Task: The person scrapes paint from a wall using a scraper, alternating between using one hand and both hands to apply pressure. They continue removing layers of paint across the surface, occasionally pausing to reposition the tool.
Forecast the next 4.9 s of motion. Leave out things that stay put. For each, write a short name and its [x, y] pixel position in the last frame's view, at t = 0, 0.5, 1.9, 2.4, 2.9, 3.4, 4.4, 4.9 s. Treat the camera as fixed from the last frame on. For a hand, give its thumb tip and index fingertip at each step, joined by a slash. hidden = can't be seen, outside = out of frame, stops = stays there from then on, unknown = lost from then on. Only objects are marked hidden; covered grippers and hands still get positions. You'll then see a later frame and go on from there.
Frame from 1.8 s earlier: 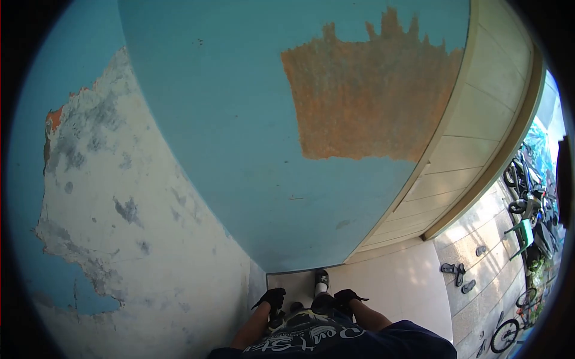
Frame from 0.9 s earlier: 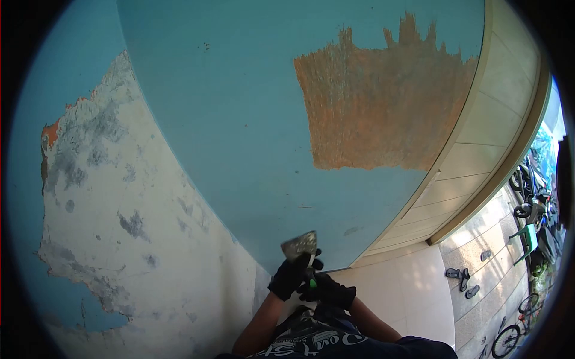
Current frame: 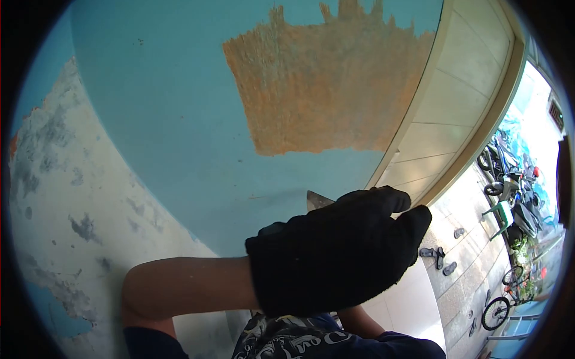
paint scraper with green and black handle: [317, 203] [316, 222] [249, 212] [255, 192] [260, 192] [259, 192] [261, 191] [261, 183]
left hand: [400, 257]/[407, 219] [432, 261]/[444, 215] [237, 263]/[248, 258] [246, 244]/[241, 234] [265, 245]/[242, 220] [266, 237]/[248, 214] [272, 239]/[252, 209] [261, 221]/[252, 202]
right hand: [355, 235]/[345, 227] [354, 237]/[344, 232] [277, 235]/[284, 205] [261, 183]/[251, 160] [263, 181]/[254, 159] [263, 179]/[254, 162] [266, 180]/[255, 161] [268, 163]/[256, 149]

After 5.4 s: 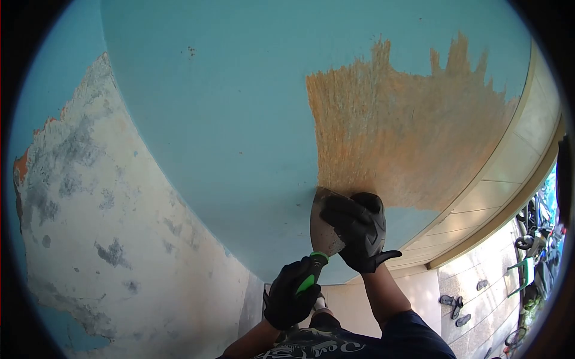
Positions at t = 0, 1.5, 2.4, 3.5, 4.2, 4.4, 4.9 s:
paint scraper with green and black handle: [322, 244] [312, 243] [309, 241] [309, 245] [313, 246] [309, 232] [310, 234]
left hand: [318, 287]/[306, 262] [305, 282]/[295, 262] [299, 276]/[291, 256] [291, 276]/[288, 263] [293, 277]/[290, 262] [289, 268]/[288, 252] [288, 270]/[288, 255]
right hand: [330, 232]/[328, 214] [324, 228]/[322, 211] [322, 224]/[321, 208] [322, 228]/[318, 212] [325, 231]/[323, 215] [324, 220]/[321, 204] [326, 221]/[323, 205]

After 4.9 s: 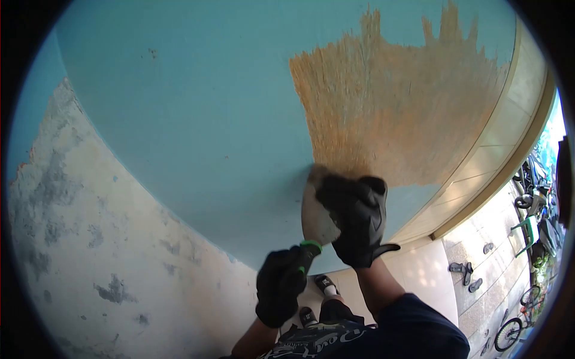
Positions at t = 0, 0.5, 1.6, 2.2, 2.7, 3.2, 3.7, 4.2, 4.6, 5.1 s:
paint scraper with green and black handle: [314, 231] [316, 236] [313, 222] [315, 237] [315, 235] [316, 234] [313, 222] [309, 209] [315, 223] [312, 216]
left hand: [298, 271]/[295, 255] [299, 272]/[295, 255] [294, 266]/[291, 249] [296, 275]/[292, 258] [294, 271]/[290, 255] [294, 268]/[293, 253] [290, 263]/[289, 245] [291, 261]/[288, 242] [294, 264]/[292, 246] [290, 261]/[288, 239]
right hand: [330, 215]/[324, 199] [331, 218]/[325, 202] [330, 205]/[324, 188] [332, 214]/[324, 197] [331, 213]/[324, 197] [330, 208]/[323, 192] [332, 201]/[324, 184] [330, 187]/[321, 169] [330, 194]/[321, 175] [328, 184]/[321, 161]

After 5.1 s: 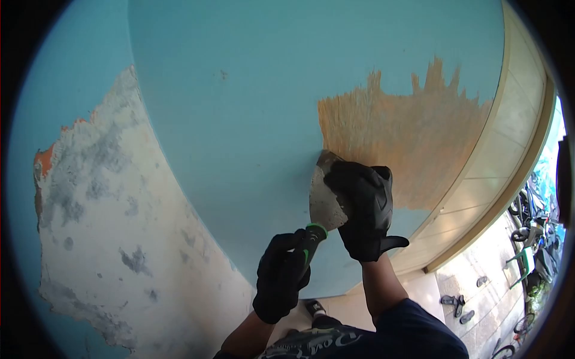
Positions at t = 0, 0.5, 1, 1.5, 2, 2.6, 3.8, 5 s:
paint scraper with green and black handle: [321, 215] [286, 273] [300, 291] [306, 296] [333, 282] [310, 311] [362, 317] [323, 279]
left hand: [299, 252]/[299, 235] [266, 304]/[269, 291] [282, 313]/[286, 305] [289, 318]/[292, 308] [316, 309]/[317, 294] [299, 331]/[299, 320] [348, 353]/[347, 333] [320, 319]/[313, 291]
right hand: [334, 193]/[331, 174] [390, 271]/[363, 260] [362, 271]/[356, 273] [355, 253]/[363, 248] [358, 259]/[358, 253] [341, 322]/[344, 322] [334, 342]/[319, 325] [329, 298]/[323, 280]

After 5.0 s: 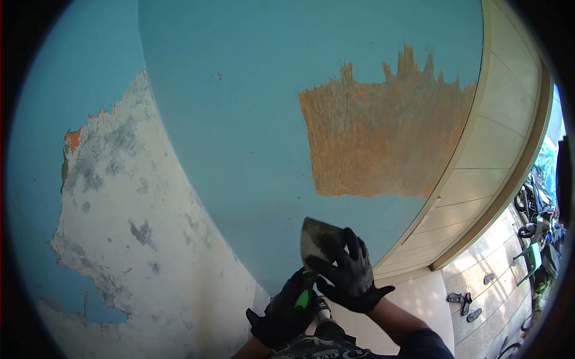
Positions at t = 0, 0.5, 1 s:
paint scraper with green and black handle: [314, 260] [310, 199] [308, 187]
left hand: [313, 301]/[304, 271] [307, 249]/[291, 197] [303, 242]/[290, 187]
right hand: [321, 280]/[314, 260] [317, 193]/[310, 176] [316, 180]/[305, 167]

